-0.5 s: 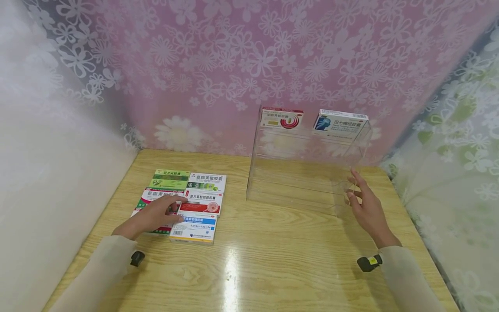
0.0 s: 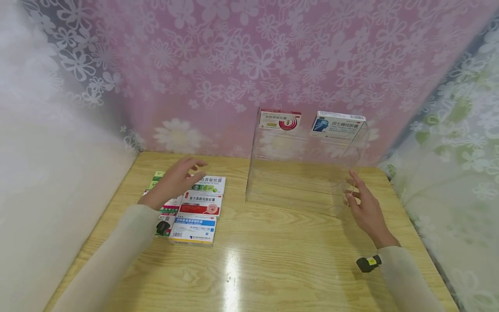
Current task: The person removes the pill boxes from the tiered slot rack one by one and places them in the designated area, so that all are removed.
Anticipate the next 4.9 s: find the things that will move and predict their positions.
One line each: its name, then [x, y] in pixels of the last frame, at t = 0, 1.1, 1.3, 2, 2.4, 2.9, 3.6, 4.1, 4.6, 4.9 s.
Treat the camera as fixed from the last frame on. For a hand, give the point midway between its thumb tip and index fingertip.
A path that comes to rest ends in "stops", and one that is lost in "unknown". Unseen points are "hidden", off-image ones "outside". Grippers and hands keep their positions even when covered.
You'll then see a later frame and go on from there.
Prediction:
white pill box with red swirl: [280, 121] [280, 122] [280, 122] [283, 116] [277, 108] [261, 172] [240, 214] stops
left hand: [213, 169] [272, 113] [273, 114] [279, 107] [268, 102] [253, 163] [238, 203] [237, 205] [235, 210] [241, 204]

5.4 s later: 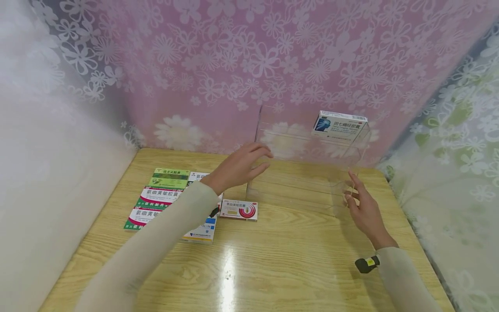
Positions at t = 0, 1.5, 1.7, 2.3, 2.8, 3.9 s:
white pill box with blue picture: [340, 127] [340, 127] [330, 121] [293, 143] [253, 196] [237, 232]
left hand: [275, 162] [329, 118] [321, 109] [280, 131] [244, 184] [235, 231]

